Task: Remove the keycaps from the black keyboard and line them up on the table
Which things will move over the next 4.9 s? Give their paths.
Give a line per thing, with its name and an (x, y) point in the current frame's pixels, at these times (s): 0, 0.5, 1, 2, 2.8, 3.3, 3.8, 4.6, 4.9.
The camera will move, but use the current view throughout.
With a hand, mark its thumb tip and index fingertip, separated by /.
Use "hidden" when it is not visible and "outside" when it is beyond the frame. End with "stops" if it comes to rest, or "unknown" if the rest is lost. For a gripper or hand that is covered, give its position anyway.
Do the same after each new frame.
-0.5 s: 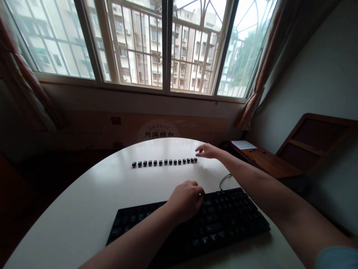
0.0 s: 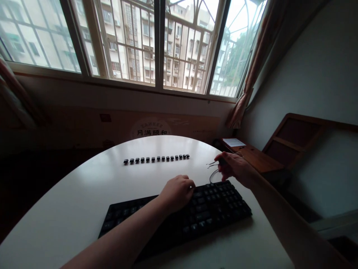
wire keycap puller: (220, 161) (216, 175) (218, 175) (218, 176) (219, 193) (217, 190) (221, 185) hidden hidden
black keycap: hidden hidden hidden (211, 185) (198, 180) (197, 180) (198, 182) (200, 160) (195, 157)
left hand: (192, 189)/(195, 192) (192, 188)/(195, 191) (192, 189)/(195, 192) (193, 189)/(196, 191) (200, 184)/(200, 186) (196, 184)/(197, 186) (198, 184)/(199, 185) (193, 187)/(196, 186) (191, 188)/(196, 189)
right hand: (222, 152)/(216, 160) (219, 167)/(215, 174) (220, 166)/(218, 174) (217, 170)/(216, 180) (213, 193)/(211, 198) (213, 188)/(209, 193) (215, 183)/(204, 179) (201, 165)/(198, 162) (193, 156)/(193, 155)

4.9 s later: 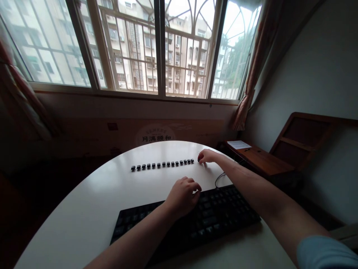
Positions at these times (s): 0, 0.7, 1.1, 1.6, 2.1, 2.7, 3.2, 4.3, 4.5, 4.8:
wire keycap puller: hidden hidden hidden (232, 164) (227, 175) (226, 177) (224, 179) (229, 195) (224, 202) (220, 201)
black keycap: hidden hidden hidden hidden hidden hidden (221, 190) (208, 187) (205, 186) (202, 184)
left hand: (198, 193)/(202, 194) (205, 198)/(203, 197) (203, 196)/(203, 196) (200, 194)/(202, 193) (200, 194)/(203, 191) (200, 195)/(203, 191) (201, 194)/(203, 191) (205, 191)/(205, 189) (205, 191)/(205, 193) (201, 190)/(202, 191)
right hand: (198, 161)/(198, 160) (198, 163)/(195, 160) (196, 146)/(196, 148) (228, 165)/(225, 163) (224, 172)/(223, 176) (222, 173)/(222, 179) (221, 178)/(221, 183) (220, 194)/(219, 197) (219, 205)/(217, 208) (216, 202)/(217, 207)

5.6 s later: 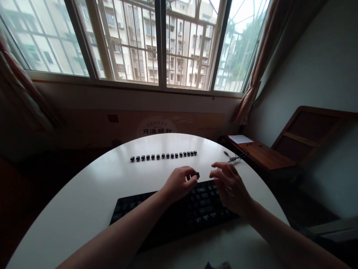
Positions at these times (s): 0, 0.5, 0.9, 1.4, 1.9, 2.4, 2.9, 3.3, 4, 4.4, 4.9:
wire keycap puller: (224, 187) hidden hidden hidden hidden hidden (235, 161) (165, 167) (129, 189) (123, 197) (121, 202)
black keycap: (197, 175) (198, 180) (205, 151) (200, 152) stops
left hand: (196, 177)/(198, 180) (201, 186)/(202, 188) (196, 181)/(197, 183) (196, 182)/(198, 184) (196, 183)/(198, 184) (196, 183)/(197, 184) (170, 174)/(166, 179) (138, 176)/(135, 184) (124, 203)/(127, 202) (122, 206)/(122, 206) (119, 207)/(121, 207)
right hand: (217, 178)/(212, 180) (206, 185)/(199, 181) (205, 154)/(203, 152) (201, 154)/(198, 152) (200, 155)/(196, 151) (207, 133)/(203, 137) (235, 150)/(234, 158) (165, 158)/(164, 168) (126, 189)/(127, 197) (119, 199)/(118, 204) (114, 212)/(115, 212)

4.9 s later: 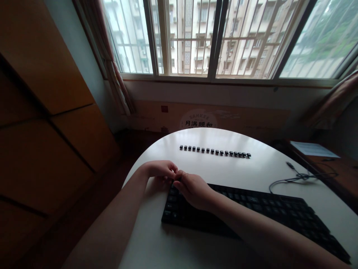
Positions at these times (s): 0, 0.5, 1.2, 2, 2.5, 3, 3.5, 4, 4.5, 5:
wire keycap puller: (179, 179) (190, 169) (190, 166) (198, 162) (199, 163) (197, 164) (197, 165) (197, 165) (196, 166) (194, 169)
black keycap: (174, 186) (177, 173) (181, 163) (175, 153) (175, 149) (177, 150) (178, 149) stops
left hand: (174, 181)/(175, 181) (181, 171)/(177, 173) (182, 164)/(185, 160) (176, 155)/(177, 153) (176, 148)/(176, 150) (177, 150)/(179, 150) (178, 151)/(179, 149) (178, 150)/(178, 149) (179, 151)/(179, 149) (181, 164)/(172, 167)
right hand: (175, 184)/(174, 184) (187, 168)/(185, 172) (185, 167)/(183, 167) (196, 161)/(194, 162) (198, 162)/(195, 165) (195, 165)/(193, 167) (195, 164)/(193, 167) (196, 165)/(193, 167) (195, 165)/(193, 168) (195, 166)/(192, 172)

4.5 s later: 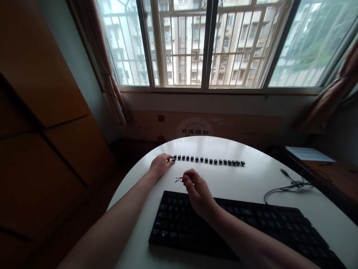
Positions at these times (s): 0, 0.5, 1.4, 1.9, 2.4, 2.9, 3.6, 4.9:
wire keycap puller: (187, 179) (185, 182) (173, 195) (184, 185) (186, 179) stops
black keycap: hidden (170, 200) (171, 195) (172, 193) (177, 180) (175, 174) (165, 156) (177, 160)
left hand: (173, 161)/(173, 159) (173, 176)/(164, 180) (168, 196)/(164, 191) (169, 196)/(163, 190) (178, 180)/(181, 179) (176, 177)/(177, 173) (165, 157)/(167, 155) (176, 161)/(178, 158)
right hand: (186, 178)/(183, 181) (185, 178)/(183, 185) (170, 199)/(168, 201) (183, 183)/(181, 190) (183, 182)/(182, 183) (183, 180)/(182, 180) (187, 176)/(186, 178) (186, 177)/(185, 180)

